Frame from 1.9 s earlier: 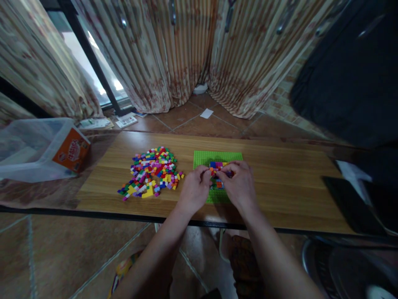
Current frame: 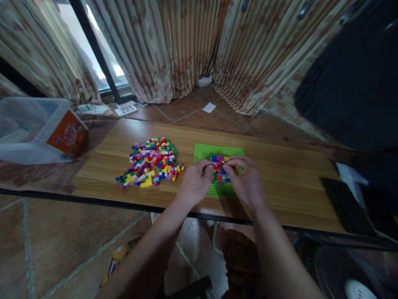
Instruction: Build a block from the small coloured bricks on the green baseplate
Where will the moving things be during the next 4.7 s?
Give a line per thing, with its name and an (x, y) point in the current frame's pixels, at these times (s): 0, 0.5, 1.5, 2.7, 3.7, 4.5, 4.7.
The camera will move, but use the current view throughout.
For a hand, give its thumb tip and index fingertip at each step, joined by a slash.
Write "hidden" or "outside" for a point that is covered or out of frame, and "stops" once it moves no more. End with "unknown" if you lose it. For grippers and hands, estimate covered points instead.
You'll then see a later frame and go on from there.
left hand: (211, 167)/(216, 172) (211, 167)/(216, 170) (209, 169)/(216, 169) (204, 168)/(212, 163) (207, 173)/(216, 169) (204, 172)/(211, 169) (204, 172)/(210, 169)
right hand: (225, 165)/(223, 167) (220, 166)/(222, 170) (223, 164)/(220, 167) (223, 163)/(219, 164) (224, 166)/(222, 167) (218, 168)/(214, 168) (218, 167)/(214, 168)

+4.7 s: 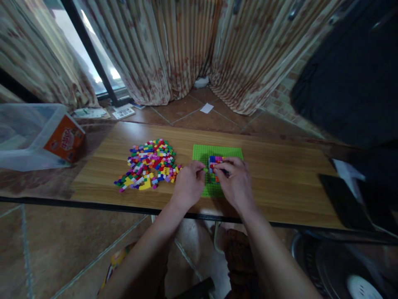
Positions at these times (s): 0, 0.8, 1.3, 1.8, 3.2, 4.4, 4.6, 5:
left hand: (202, 173)/(208, 169) (212, 172)/(211, 173) (207, 174)/(212, 174) (207, 172)/(213, 172) (151, 160)/(154, 153) (209, 163)/(208, 163) (211, 163)/(211, 164) (217, 166)/(216, 167)
right hand: (216, 168)/(212, 168) (224, 165)/(219, 166) (215, 168)/(210, 167) (213, 168)/(209, 168) (225, 160)/(221, 162) (217, 165)/(212, 160) (218, 165)/(212, 164) (217, 166)/(213, 169)

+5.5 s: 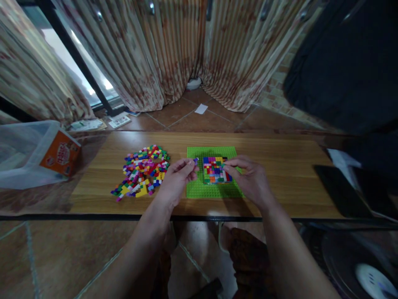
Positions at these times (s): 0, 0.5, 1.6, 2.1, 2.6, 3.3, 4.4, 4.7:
handful of small coloured bricks: (195, 164) (199, 170) (213, 173) (212, 172) (210, 172) (202, 177) (213, 184) (214, 185)
left hand: (199, 162)/(196, 165) (208, 167)/(206, 171) (214, 173)/(214, 174) (215, 173)/(215, 172) (213, 171)/(212, 174) (205, 171)/(203, 176) (218, 180)/(218, 183) (219, 180)/(217, 184)
right hand: (225, 166)/(222, 167) (220, 173)/(218, 175) (220, 170)/(221, 171) (221, 166)/(218, 168) (215, 171)/(213, 170) (224, 170)/(221, 171) (222, 171)/(223, 172) (220, 172)/(224, 173)

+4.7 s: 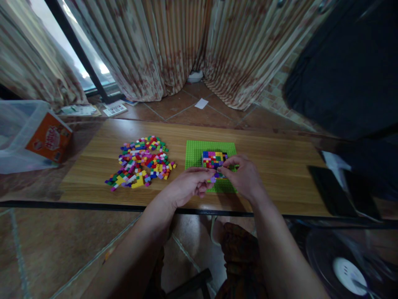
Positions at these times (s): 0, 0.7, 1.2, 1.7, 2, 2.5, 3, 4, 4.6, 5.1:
handful of small coloured bricks: (213, 179) (208, 172) (207, 171) (203, 172) (206, 175) (208, 177) (208, 178) (207, 170) hidden hidden
left hand: (219, 174)/(216, 179) (209, 167)/(208, 173) (212, 163)/(206, 175) (207, 167)/(206, 169) (211, 170)/(214, 173) (215, 170)/(214, 176) (215, 170)/(214, 177) (211, 171)/(209, 170) (213, 170)/(211, 166) (214, 168)/(213, 165)
right hand: (219, 167)/(223, 168) (216, 166)/(213, 164) (212, 169)/(209, 170) (219, 165)/(217, 165) (216, 168)/(215, 169) (217, 168)/(215, 167) (219, 165)/(222, 163) (218, 163)/(220, 164) (209, 167)/(209, 166) (213, 167)/(212, 166)

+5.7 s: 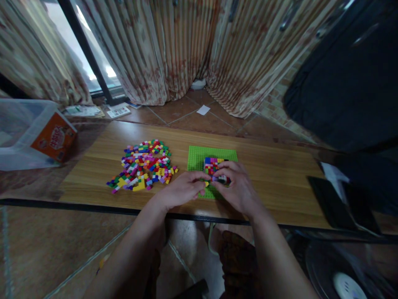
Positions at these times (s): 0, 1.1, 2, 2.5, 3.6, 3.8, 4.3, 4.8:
small yellow brick: (206, 184) (212, 189) (208, 178) (210, 175) hidden hidden hidden hidden
left hand: (207, 185)/(214, 182) (213, 190)/(223, 186) (212, 181)/(210, 179) (213, 174)/(212, 175) (208, 180)/(211, 178) stops
right hand: (213, 181)/(213, 179) (218, 176)/(222, 171) (226, 167)/(226, 172) (213, 176)/(210, 175) (219, 173)/(216, 175) (215, 176)/(212, 177) (215, 175)/(214, 175) (216, 171)/(217, 175)

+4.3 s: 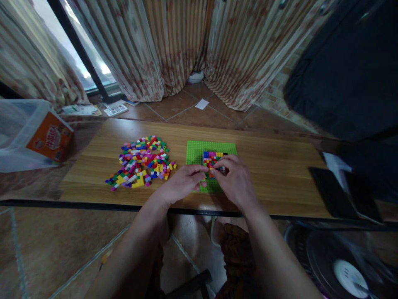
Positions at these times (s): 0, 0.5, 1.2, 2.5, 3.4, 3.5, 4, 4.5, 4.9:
right hand: (213, 169)/(212, 169) (214, 165)/(215, 169) (216, 162)/(217, 167) (211, 169)/(211, 174) (213, 168)/(215, 169) (212, 168)/(215, 170) (213, 168)/(213, 171) (201, 177)/(200, 174) (203, 175)/(203, 174)

